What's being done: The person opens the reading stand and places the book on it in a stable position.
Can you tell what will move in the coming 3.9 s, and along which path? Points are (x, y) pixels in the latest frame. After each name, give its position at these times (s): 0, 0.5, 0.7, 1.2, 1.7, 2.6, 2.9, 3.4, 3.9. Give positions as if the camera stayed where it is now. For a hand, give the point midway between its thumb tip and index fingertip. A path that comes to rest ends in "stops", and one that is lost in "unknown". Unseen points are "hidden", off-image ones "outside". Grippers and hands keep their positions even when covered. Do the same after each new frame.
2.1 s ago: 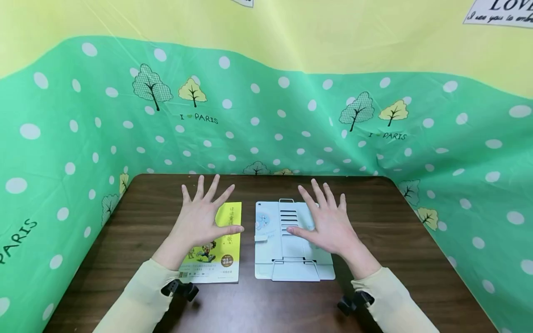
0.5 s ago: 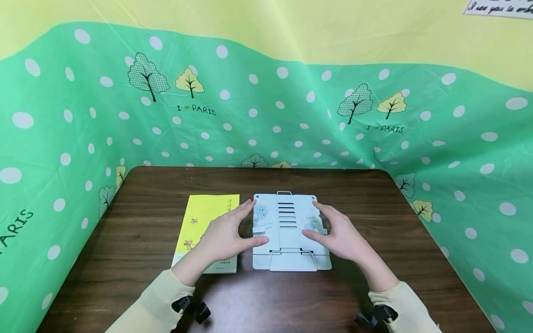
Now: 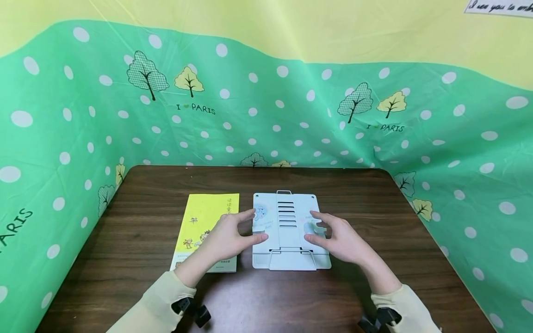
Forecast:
left hand: (269, 223) (271, 232) (273, 236) (278, 247) (280, 251) (280, 258) stops
right hand: (317, 225) (317, 235) (317, 239) (315, 249) (317, 254) stops

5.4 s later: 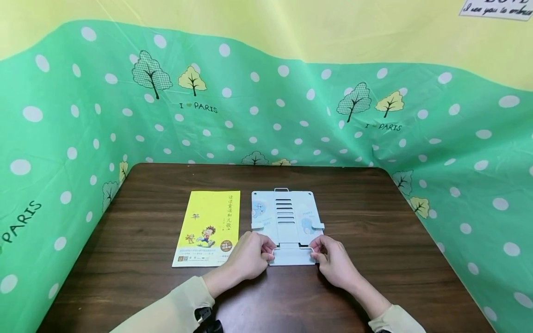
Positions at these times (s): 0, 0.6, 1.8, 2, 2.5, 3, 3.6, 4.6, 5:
left hand: (280, 256) (281, 257) (278, 249) (271, 234) (260, 210) (261, 206) (262, 206) (263, 201) (263, 201)
right hand: (321, 254) (321, 257) (323, 250) (327, 239) (332, 215) (327, 207) (324, 208) (329, 203) (332, 202)

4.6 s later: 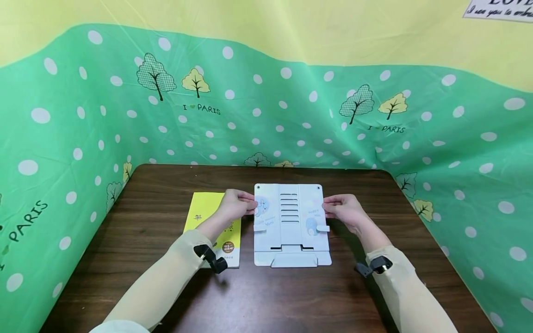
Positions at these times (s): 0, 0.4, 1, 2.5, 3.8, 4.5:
left hand: (265, 202) (265, 202) (265, 198) (267, 192) (310, 188) (312, 188)
right hand: (331, 205) (334, 204) (338, 205) (345, 204) stops

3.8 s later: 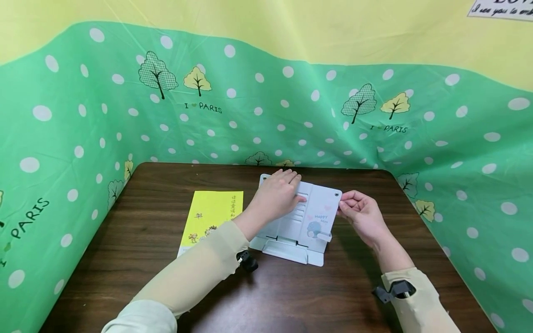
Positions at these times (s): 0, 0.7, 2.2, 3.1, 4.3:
light blue folding reading stand: (293, 220) (294, 220) (292, 218) (288, 217) (282, 214)
right hand: (347, 203) (345, 204) (340, 219) (327, 225) (308, 223)

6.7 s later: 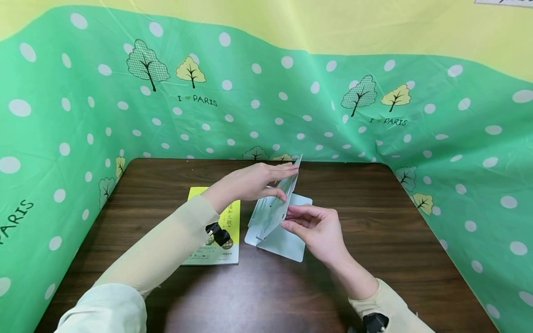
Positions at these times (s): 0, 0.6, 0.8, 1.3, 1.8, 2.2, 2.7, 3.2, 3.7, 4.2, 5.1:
light blue folding reading stand: (275, 211) (277, 210) (276, 210) (271, 208) (269, 205) (267, 204) (266, 201) (267, 199) stops
left hand: (301, 187) (300, 205) (297, 203) (286, 193) (281, 187) (278, 182) (280, 179) (282, 177) (277, 177) stops
right hand: (293, 219) (294, 216) (296, 216) (301, 219) (302, 221) (304, 221) (305, 222) (306, 222) (312, 222) (320, 231) (317, 243)

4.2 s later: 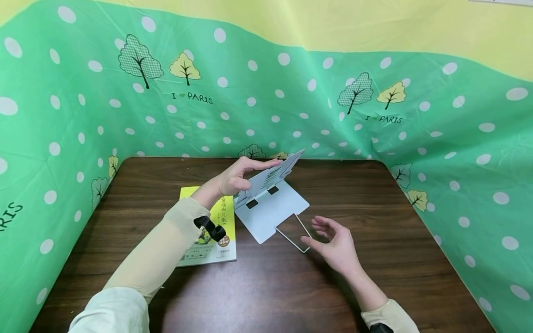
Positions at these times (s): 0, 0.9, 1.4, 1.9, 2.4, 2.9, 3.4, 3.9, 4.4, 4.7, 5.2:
right hand: (317, 230) (314, 241) (315, 240) (317, 244) (318, 249) (319, 246) (319, 242) (318, 236) (314, 228) (312, 224) (310, 221)

